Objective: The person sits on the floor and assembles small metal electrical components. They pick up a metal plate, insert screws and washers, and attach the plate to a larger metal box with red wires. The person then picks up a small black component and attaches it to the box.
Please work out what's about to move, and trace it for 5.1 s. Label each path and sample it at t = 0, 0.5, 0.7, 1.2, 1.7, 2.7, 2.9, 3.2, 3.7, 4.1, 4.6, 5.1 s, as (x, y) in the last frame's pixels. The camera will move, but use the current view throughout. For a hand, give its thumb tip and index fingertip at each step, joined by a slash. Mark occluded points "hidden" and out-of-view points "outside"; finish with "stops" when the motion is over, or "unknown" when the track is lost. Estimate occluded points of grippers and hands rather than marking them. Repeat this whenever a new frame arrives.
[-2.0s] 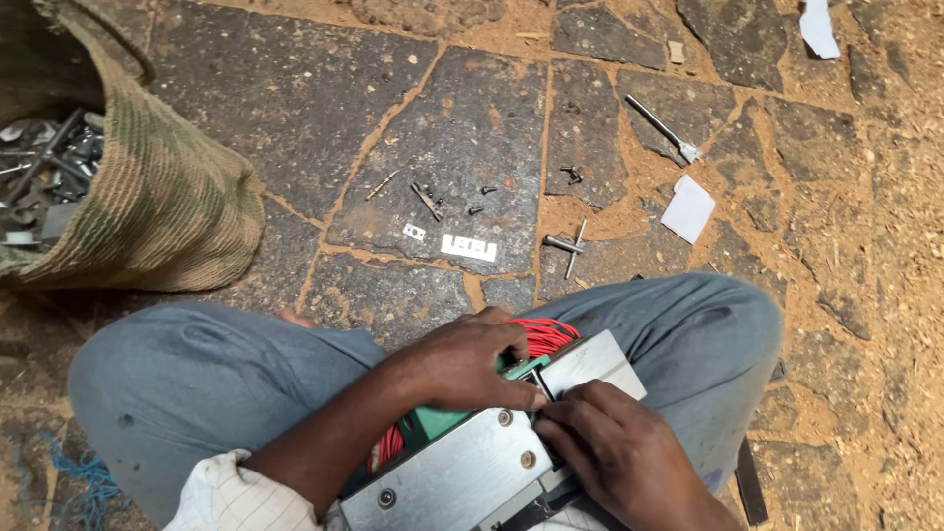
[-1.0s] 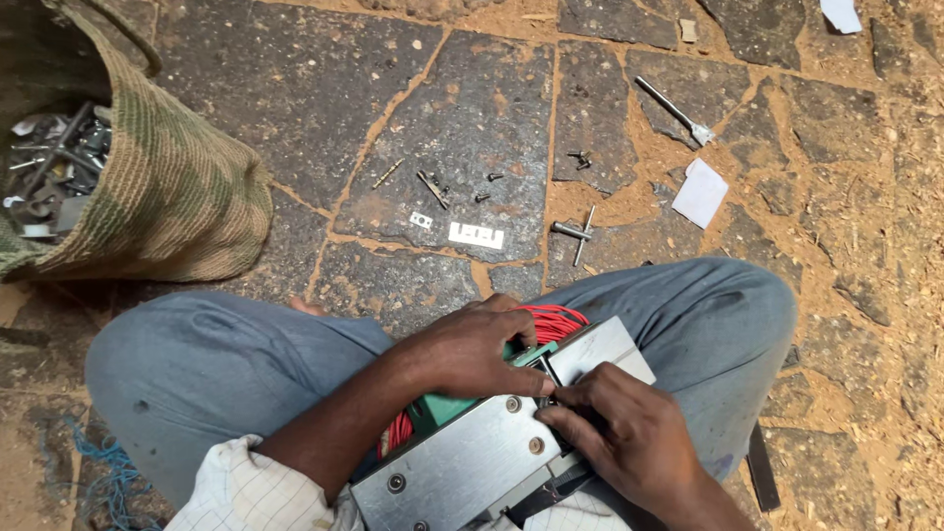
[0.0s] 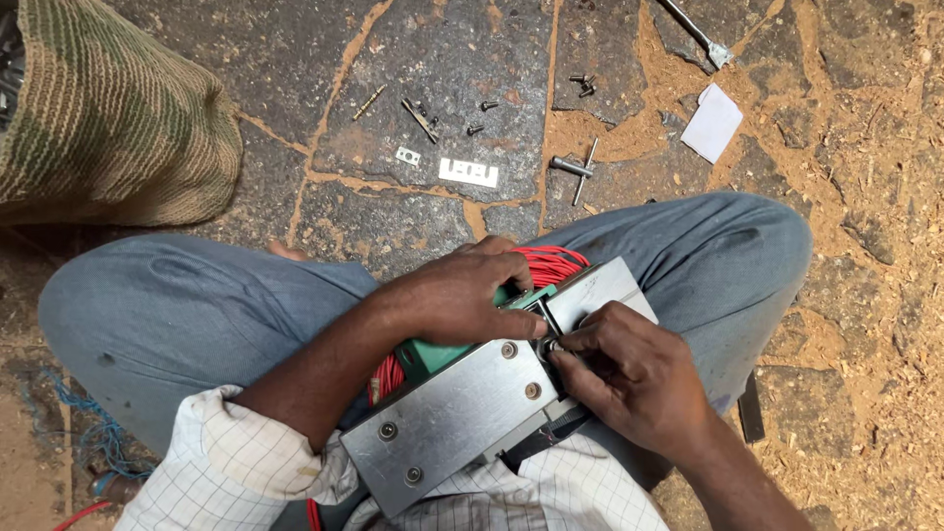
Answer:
green and silver electric planer with red cord: (488, 373) (489, 373) (490, 373) (489, 373) (509, 345) (518, 323) (515, 324) (506, 331) (503, 333) (498, 336) stops
left hand: (541, 339)/(519, 290) (539, 339)/(521, 284) (539, 338)/(518, 286) (537, 339)/(518, 289) (527, 332)/(504, 290) (525, 327)/(501, 286) (526, 329)/(504, 287) (527, 328)/(509, 281) stops
right hand: (558, 362)/(569, 346) (553, 377)/(554, 334) (553, 376)/(564, 343) (550, 370)/(566, 348) (542, 364)/(560, 349) (544, 353)/(568, 348) (545, 359)/(563, 347) (542, 355)/(568, 347) (547, 350)/(564, 338) (549, 350)/(562, 334) (552, 342)/(565, 329) (553, 351)/(564, 336)

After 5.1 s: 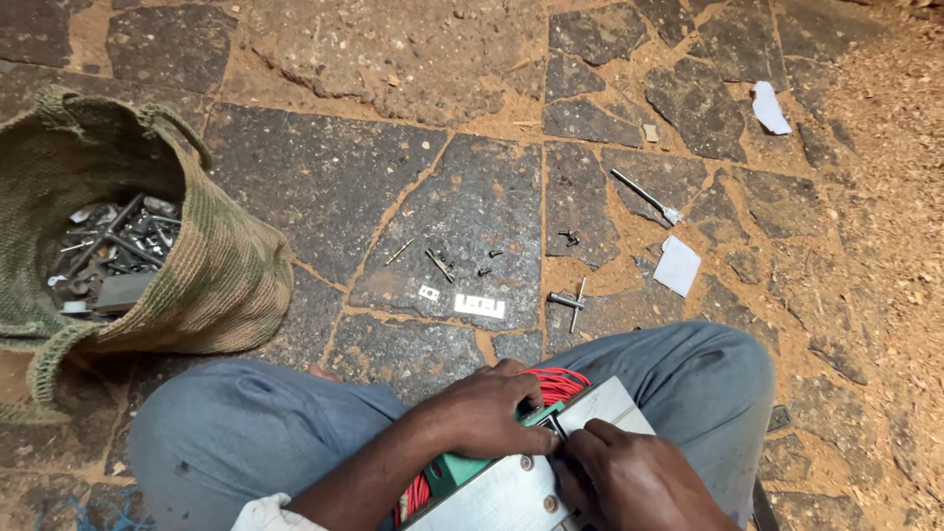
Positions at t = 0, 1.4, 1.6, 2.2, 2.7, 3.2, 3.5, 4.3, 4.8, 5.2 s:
green and silver electric planer with red cord: (516, 466) (514, 466) (513, 467) (514, 470) (511, 473) (509, 486) (510, 488) (509, 491) (505, 498) (518, 511)
left hand: (550, 452)/(530, 403) (548, 450)/(529, 401) (550, 452)/(530, 405) (550, 452)/(530, 404) (548, 452)/(530, 403) (554, 423)/(534, 414) (546, 421)/(531, 420) (551, 423)/(532, 417) (545, 443)/(538, 419) (553, 459)/(546, 427)
right hand: (569, 474)/(578, 459) (567, 474)/(569, 457) (566, 472)/(576, 460) (567, 471)/(580, 460) (562, 469)/(577, 462) (562, 475)/(579, 467) (567, 474)/(577, 462) (574, 469)/(582, 455) outside/(601, 495) outside/(619, 503)

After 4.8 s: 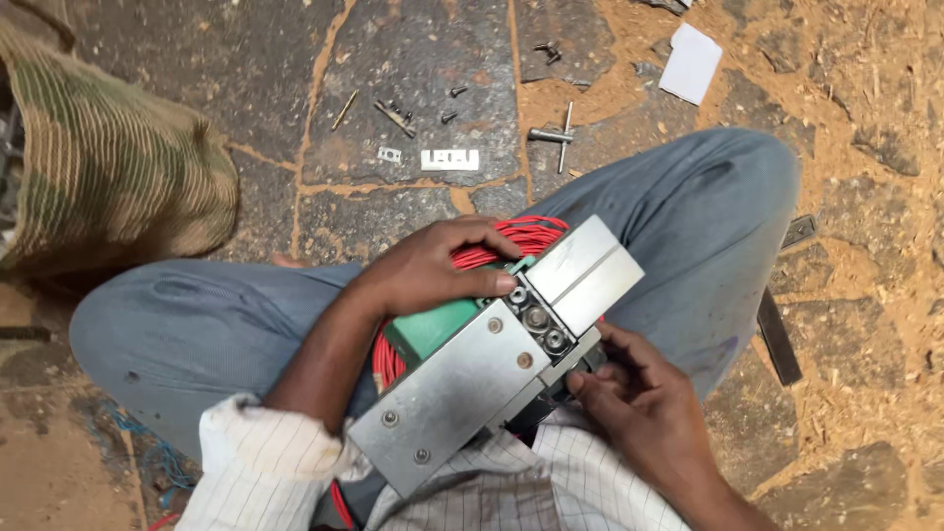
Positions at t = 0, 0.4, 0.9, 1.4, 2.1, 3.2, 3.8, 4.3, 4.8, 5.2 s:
green and silver electric planer with red cord: (484, 347) (494, 357) (503, 340) (495, 346) (500, 353) stops
small dark bolt: (448, 117) (448, 117) hidden hidden (536, 275) (539, 289) (542, 291) (539, 288) (537, 282) (545, 292)
left hand: (513, 290)/(510, 266) (524, 304)/(521, 273) (521, 286)/(527, 257) stops
right hand: (577, 380)/(588, 330) (613, 362)/(605, 334) (455, 125)/(444, 106) (512, 151)/(522, 146) (546, 299)/(539, 273) (528, 317)/(543, 280) (529, 308)/(555, 284) (536, 306)/(548, 285) (548, 303)/(537, 280) (542, 315)/(553, 289)

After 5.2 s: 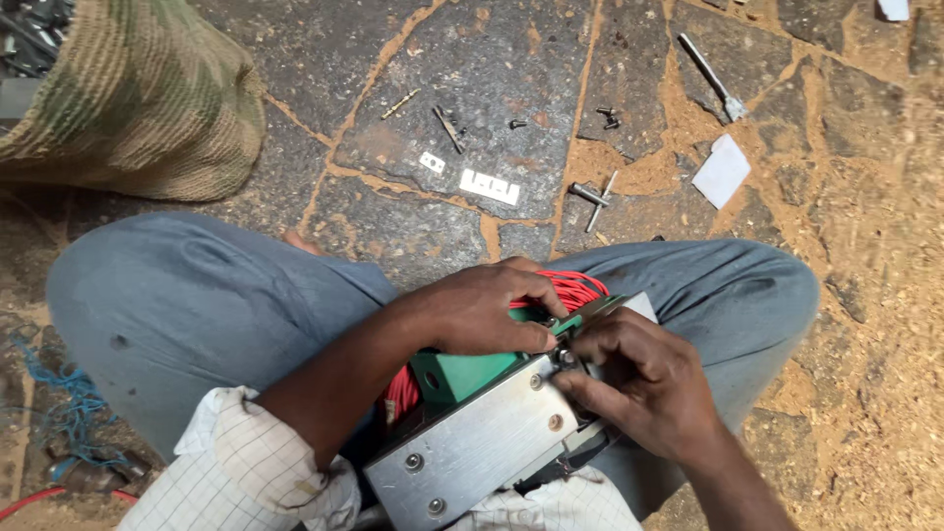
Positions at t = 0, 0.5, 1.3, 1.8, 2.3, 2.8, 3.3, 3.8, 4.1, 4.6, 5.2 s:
green and silver electric planer with red cord: (510, 406) (511, 405) (510, 407) (511, 407) (513, 403) (513, 385) stops
right hand: (567, 383)/(582, 359) (570, 386)/(579, 356) (578, 374)/(575, 359) (574, 371)/(577, 357) (574, 369)/(581, 354) (566, 373)/(568, 345) (562, 350)/(578, 335) (566, 356)/(580, 334) (567, 352)/(583, 336) (562, 356)/(580, 341) (562, 372)/(567, 338)

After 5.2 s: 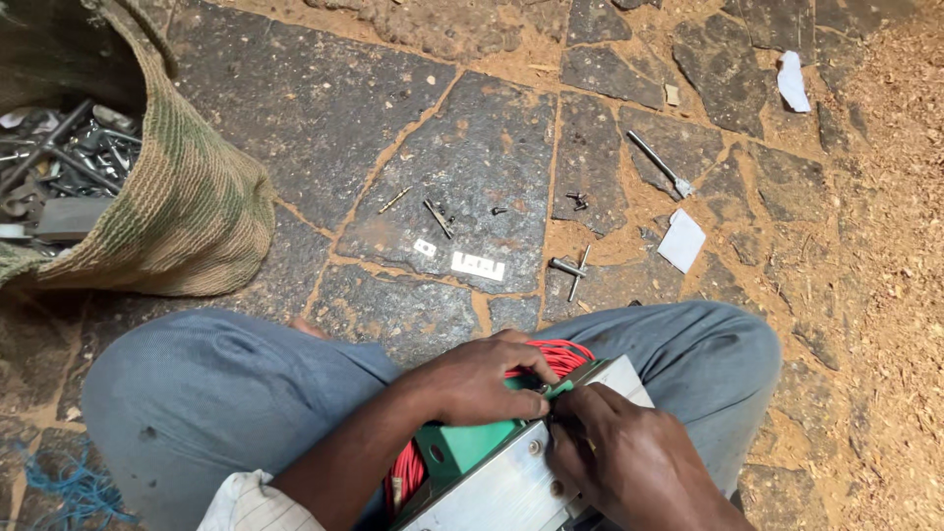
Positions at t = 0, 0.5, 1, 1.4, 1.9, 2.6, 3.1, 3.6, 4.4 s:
small dark bolt: (497, 209) (497, 209) (497, 209) (497, 209) (497, 209) (497, 209) (497, 209) (523, 284) (586, 464)
right hand: (562, 440)/(563, 406) (556, 429)/(572, 416) (560, 428)/(571, 413) (563, 437)/(566, 407) (561, 433)/(577, 419) (559, 430)/(567, 410) (523, 236)/(525, 223) (525, 200)/(522, 185) (595, 497)/(589, 471)

